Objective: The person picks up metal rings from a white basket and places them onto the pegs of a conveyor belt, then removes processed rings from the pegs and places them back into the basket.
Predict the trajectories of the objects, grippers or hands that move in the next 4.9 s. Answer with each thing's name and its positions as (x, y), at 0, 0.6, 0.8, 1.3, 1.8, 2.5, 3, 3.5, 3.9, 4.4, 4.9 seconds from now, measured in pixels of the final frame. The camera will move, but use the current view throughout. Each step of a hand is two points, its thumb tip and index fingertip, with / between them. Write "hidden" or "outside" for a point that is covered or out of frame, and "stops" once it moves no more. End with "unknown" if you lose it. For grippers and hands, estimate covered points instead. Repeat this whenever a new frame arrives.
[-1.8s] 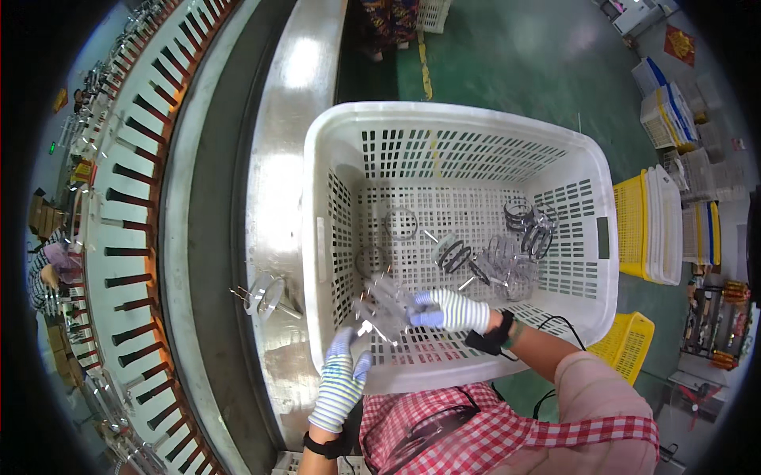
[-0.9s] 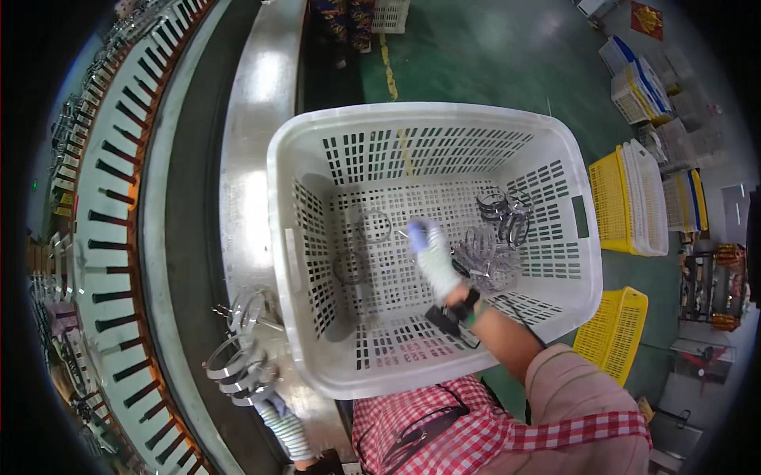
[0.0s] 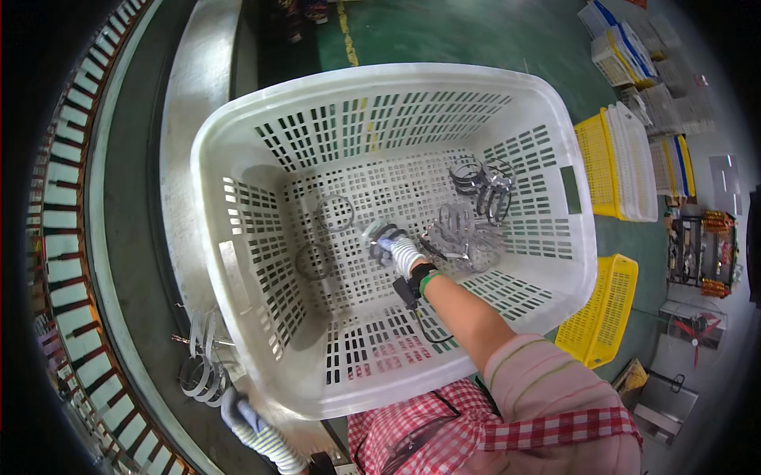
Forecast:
dark spiral metal ring piece: (383, 241) (313, 351) (294, 403) outside outside hidden hidden hidden hidden hidden hidden
silver spiral metal ring piece: (444, 242) (429, 235) (446, 250) (457, 249) (425, 200) (234, 366) (112, 445) hidden hidden hidden hidden
silver spiral metal ring piece: hidden hidden hidden hidden hidden hidden hidden (462, 235) (443, 240) (425, 300) (299, 354)
silver spiral metal ring piece: (455, 217) (455, 217) (455, 217) (455, 217) (455, 217) (455, 217) (455, 217) (455, 217) (455, 217) (455, 217) (433, 226)
left hand: (249, 407)/(232, 394) (317, 394)/(321, 378) (334, 423)/(344, 408) (168, 468)/(156, 466) (181, 473)/(181, 472) (280, 382)/(262, 367) (139, 405)/(138, 395) (201, 434)/(193, 437) (274, 404)/(257, 392) (386, 307)/(386, 289) (329, 384)/(342, 369)
right hand: (374, 240)/(374, 241) (422, 228)/(421, 225) (451, 235)/(448, 226) (468, 252)/(468, 243) (447, 210)/(445, 210) (279, 405)/(221, 369) (421, 177)/(409, 143) (479, 224)/(480, 222) (443, 252)/(444, 248) (426, 289)/(422, 286) (439, 229)/(437, 227)

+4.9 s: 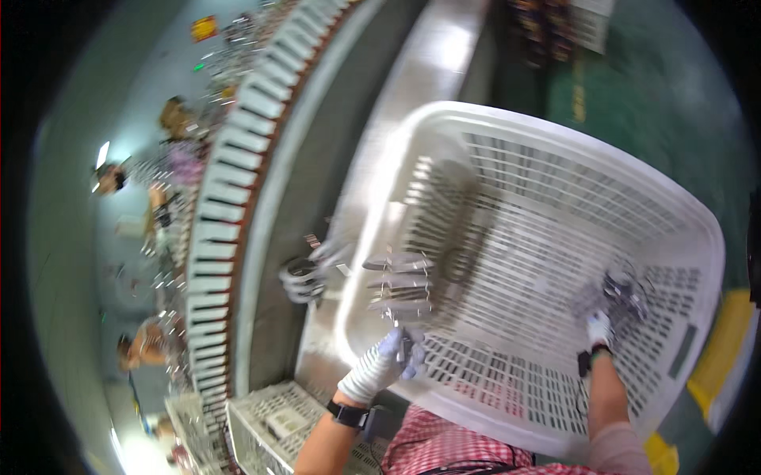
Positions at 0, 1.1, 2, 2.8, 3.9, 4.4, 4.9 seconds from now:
silver spiral metal ring piece: (398, 285) (209, 325) (206, 259) hidden hidden hidden hidden
silver spiral metal ring piece: (589, 303) (478, 244) (303, 216) (223, 187) hidden hidden hidden
dark spiral metal ring piece: hidden hidden hidden hidden (616, 266) (399, 275) (296, 352)
dark spiral metal ring piece: (618, 285) (618, 285) (618, 285) (618, 285) (618, 285) (623, 250) (625, 274)
left hand: (397, 332)/(419, 335) (243, 304)/(244, 302) (379, 260)/(384, 232) (258, 185)/(252, 177) (504, 305)/(509, 286) (414, 308)/(413, 314) (312, 362)/(323, 366)
right hand: (592, 311)/(592, 309) (521, 257)/(515, 249) (357, 246)/(352, 232) (546, 260)/(549, 249) (615, 271)/(609, 273) (615, 255)/(630, 244) (631, 262)/(633, 258)

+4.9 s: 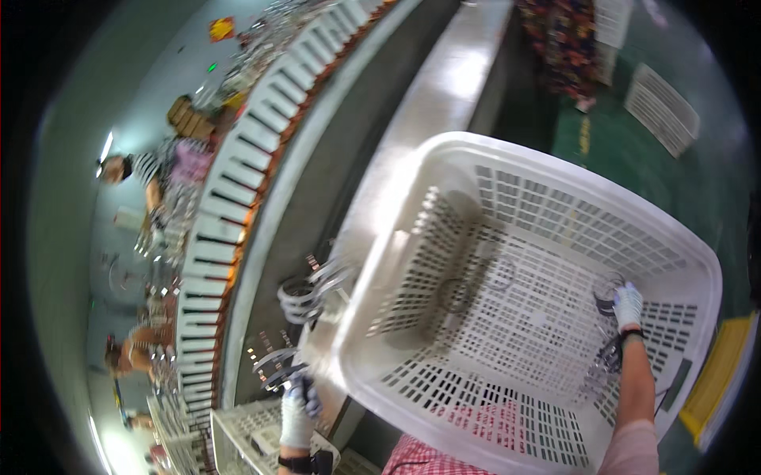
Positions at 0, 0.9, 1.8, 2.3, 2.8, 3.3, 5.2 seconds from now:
silver spiral metal ring piece: (300, 299) (300, 299) (300, 299) (390, 286) (350, 290) (334, 169) hidden
dark spiral metal ring piece: (279, 368) (203, 319) (203, 319) (203, 319) hidden hidden hidden
dark spiral metal ring piece: (610, 303) (283, 327) (246, 256) (224, 302) (209, 342) (209, 342) hidden
left hand: (296, 380)/(307, 384) (325, 355)/(320, 338) (281, 257)/(275, 250) (264, 300)/(262, 288) (333, 351)/(330, 338) (344, 187)/(342, 177) (283, 309)/(295, 296)
right hand: (616, 291)/(618, 287) (334, 311)/(343, 295) (385, 264)/(387, 254) (398, 307)/(402, 307) (369, 324)/(369, 316) (413, 281)/(421, 252) (355, 314)/(354, 311)

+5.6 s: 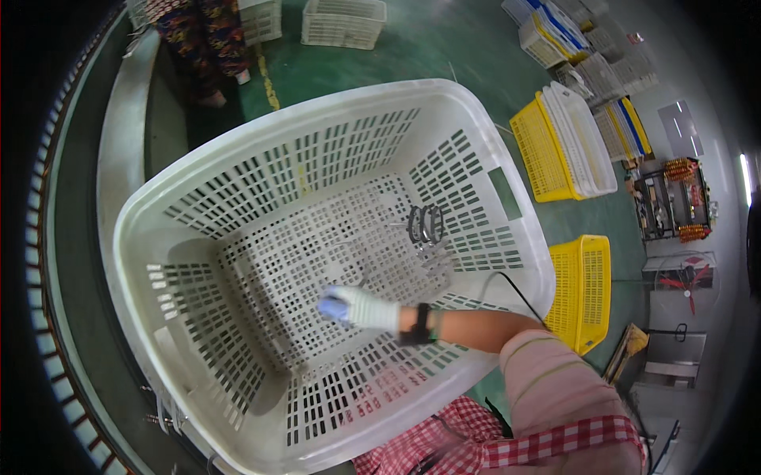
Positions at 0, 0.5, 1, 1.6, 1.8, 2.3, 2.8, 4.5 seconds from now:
dark spiral metal ring piece: (424, 223) (424, 223) (424, 223) (369, 246) (396, 202) (357, 216) outside outside
silver spiral metal ring piece: (430, 264) (430, 264) (433, 258) (439, 244) (422, 247) (405, 266) (345, 382) outside
left hand: outside (374, 273)/(371, 256) (381, 240)/(373, 225) (380, 255)/(369, 243) (394, 229)/(387, 221) (358, 260)/(353, 259) (278, 435)/(267, 417) outside
right hand: (319, 316)/(318, 321) (442, 276)/(438, 273) (439, 281)/(436, 270) (416, 263)/(421, 248) (403, 271)/(404, 260) (490, 201)/(496, 184) (347, 328)/(338, 300) outside

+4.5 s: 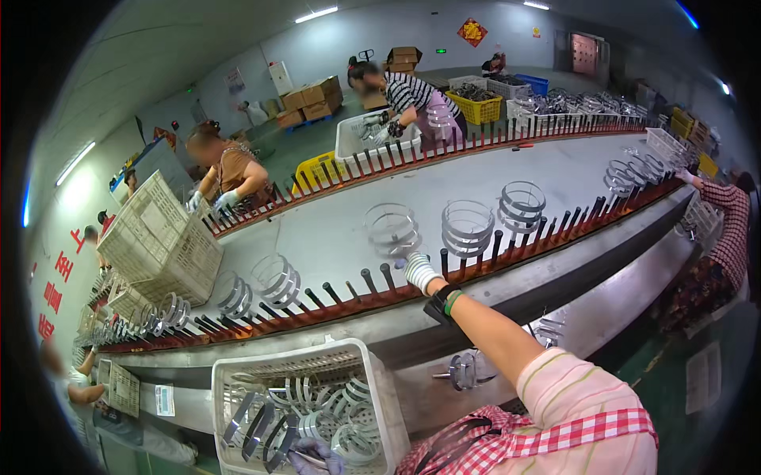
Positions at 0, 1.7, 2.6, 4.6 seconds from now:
silver spiral ring piece with wires: (547, 332) (547, 332) (547, 332) (551, 272)
dark spiral metal ring piece: (262, 430) (286, 284) (340, 261) hidden
silver spiral metal ring piece: hidden (553, 233) (381, 260) hidden
left hand: (299, 442)/(319, 432) (306, 302)/(307, 306) (286, 340)/(286, 314) (457, 326)/(458, 330)
right hand: (420, 251)/(421, 251) (519, 258)/(520, 253) (378, 283)/(371, 275) (527, 319)/(529, 304)

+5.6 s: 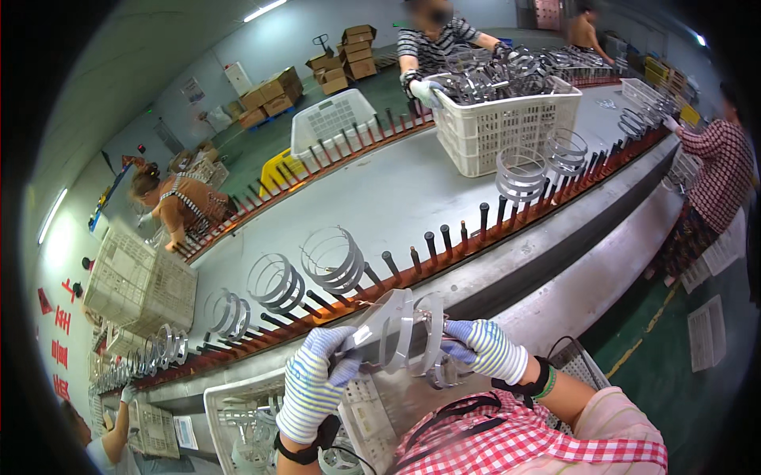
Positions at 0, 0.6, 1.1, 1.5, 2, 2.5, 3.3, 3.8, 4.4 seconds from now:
silver spiral ring piece with wires: (398, 332) (434, 345) (402, 340) (412, 380) (401, 393) (373, 374) (359, 363) (263, 409) (274, 286)
left hand: (355, 357)/(352, 339) (410, 401)/(403, 375) (356, 388)/(324, 356) (368, 352)/(380, 339) (336, 366)/(360, 366) (338, 424)/(308, 408) (310, 383)/(299, 364) (338, 431)/(335, 420) (308, 287)/(307, 282)
right hand: (443, 346)/(434, 326) (477, 351)/(464, 339) (441, 358)/(431, 353) (453, 382)/(436, 378) (444, 383)/(432, 390) (419, 375)/(418, 400) (410, 365)/(401, 386) (330, 433)/(324, 420) (427, 423)/(428, 416)

